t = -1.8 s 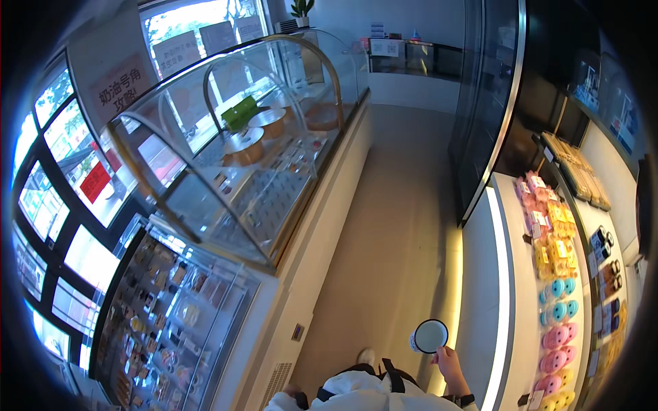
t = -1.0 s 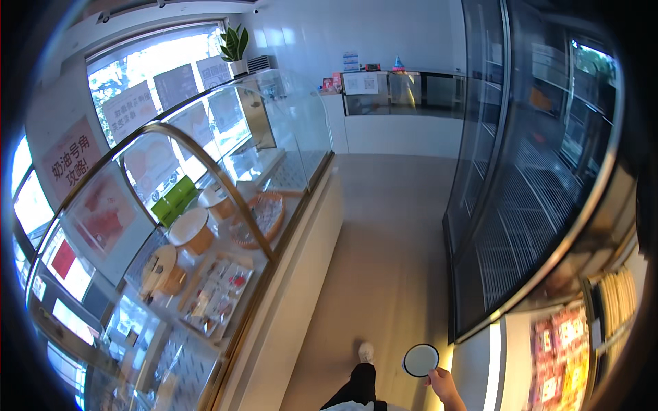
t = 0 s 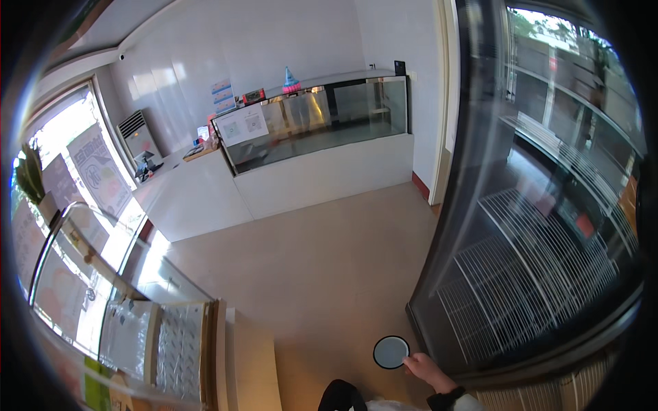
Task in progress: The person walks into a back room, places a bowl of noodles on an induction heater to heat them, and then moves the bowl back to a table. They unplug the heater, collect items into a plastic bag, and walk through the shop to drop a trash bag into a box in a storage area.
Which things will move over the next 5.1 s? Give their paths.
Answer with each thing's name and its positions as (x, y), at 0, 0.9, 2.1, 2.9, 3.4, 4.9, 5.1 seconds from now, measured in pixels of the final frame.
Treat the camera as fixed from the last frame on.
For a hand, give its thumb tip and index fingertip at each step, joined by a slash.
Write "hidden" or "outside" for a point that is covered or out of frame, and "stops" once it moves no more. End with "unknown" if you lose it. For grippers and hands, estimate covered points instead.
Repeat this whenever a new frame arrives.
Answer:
white enamel mug with dark rim: (391, 352) (405, 209) (498, 170) (511, 135) (487, 118) (423, 106) (421, 105)
white door curtain with cat print: hidden (467, 85) (470, 80) (444, 99) (449, 103) hidden hidden
left hand: outside (335, 216)/(339, 221) (476, 131)/(476, 128) (468, 132)/(460, 124) (471, 136)/(467, 134) (456, 119)/(455, 122) (456, 122)/(454, 125)
right hand: (404, 359)/(406, 368) (409, 224)/(407, 232) (499, 180)/(496, 185) (517, 144)/(517, 147) (492, 124)/(494, 127) (425, 109)/(427, 113) (425, 109)/(425, 111)

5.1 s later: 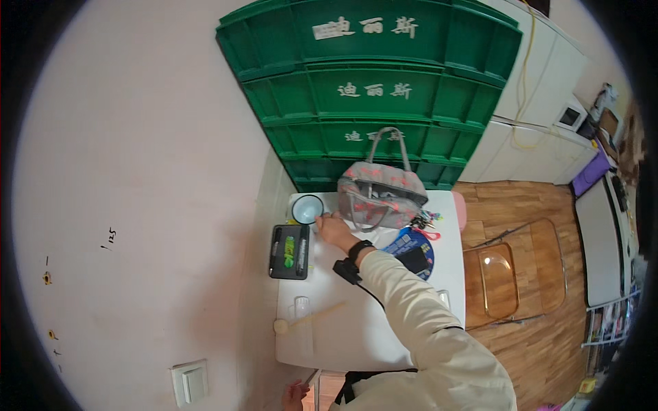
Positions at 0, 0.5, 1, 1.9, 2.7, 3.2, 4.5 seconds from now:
left hand: (300, 388)/(302, 381) (309, 369)/(309, 363) (396, 364)/(399, 360) (537, 334)/(536, 334) (592, 260)/(591, 262) (604, 210)/(603, 212) (611, 192)/(610, 193)
right hand: (318, 223)/(325, 221) (426, 343)/(427, 335) outside (481, 409)/(479, 409) (567, 348)/(566, 349) (603, 283)/(602, 281) (623, 219)/(624, 210)

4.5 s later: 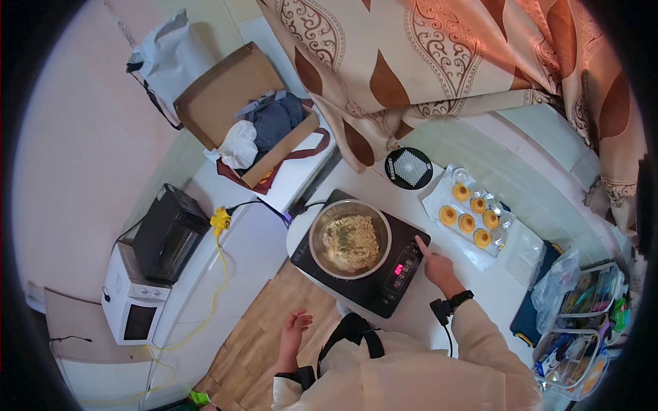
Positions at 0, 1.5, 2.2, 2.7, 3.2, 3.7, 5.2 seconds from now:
left hand: (301, 318)/(305, 312) (282, 328)/(286, 323) stops

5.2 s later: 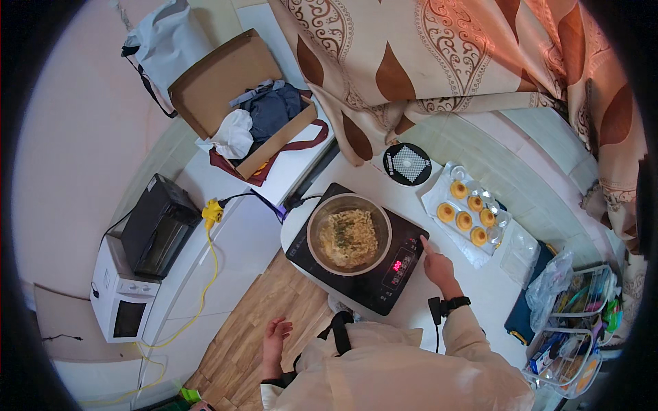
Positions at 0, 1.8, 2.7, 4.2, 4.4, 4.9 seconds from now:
steel bowl of noodles: (349, 234) (349, 234) (348, 235) (244, 383) outside outside
left hand: (281, 325)/(284, 319) (282, 296)/(287, 291) (314, 254)/(313, 259) (242, 404)/(249, 402) outside outside
right hand: (429, 259)/(425, 236) (430, 259)/(420, 235) (389, 217)/(391, 214) (268, 326)/(273, 328) (243, 387)/(248, 387) outside

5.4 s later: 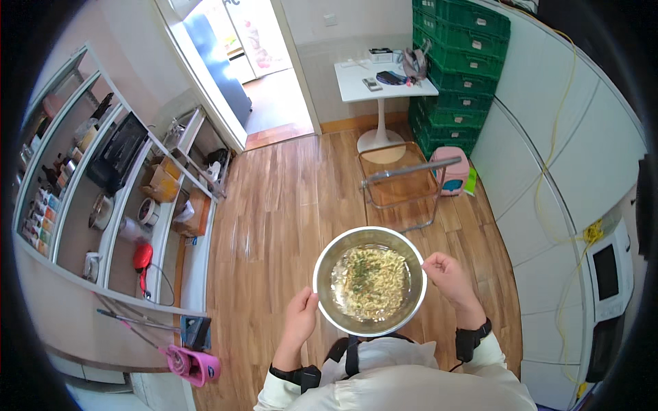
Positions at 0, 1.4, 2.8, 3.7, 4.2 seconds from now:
steel bowl of noodles: (369, 282) (333, 98) (352, 80) (362, 76) (362, 76)
white smartphone: (372, 84) (372, 84) (392, 75) stops
left hand: (316, 295)/(319, 298) (312, 110)/(313, 114) (332, 95)/(332, 99) (328, 97)/(328, 104) (342, 138)/(347, 138)
right hand: (425, 266)/(424, 268) (360, 103)/(360, 106) (395, 93)/(402, 85) (349, 146)/(360, 140) (273, 202)/(288, 210)

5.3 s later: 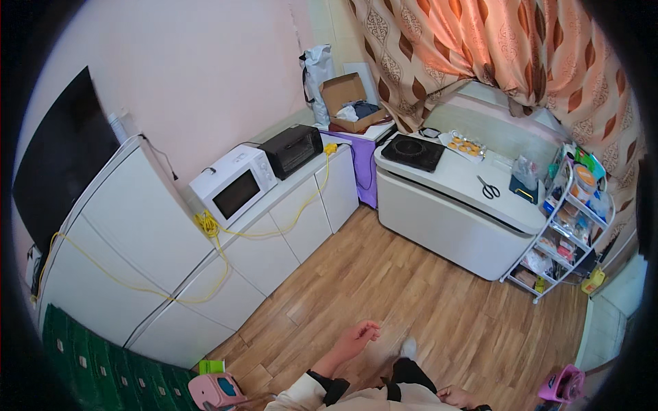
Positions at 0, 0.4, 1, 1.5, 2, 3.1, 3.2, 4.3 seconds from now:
black power plug with cord: (340, 145) (340, 145) (340, 145) (339, 147) (340, 158) (382, 115) (389, 113) (471, 162)
left hand: (372, 331)/(377, 328) (315, 264)/(315, 258) (327, 168)/(324, 161) (340, 162)/(336, 153) (340, 165)/(336, 157) (359, 166)/(364, 163) (359, 170)/(360, 170) (399, 186)/(401, 188)
right hand: (440, 401)/(438, 400) (422, 277)/(416, 281) (390, 177)/(388, 176) (346, 151)/(343, 148) (347, 161)/(344, 161) (384, 122)/(379, 128) (392, 120)/(388, 127) (470, 168)/(473, 173)

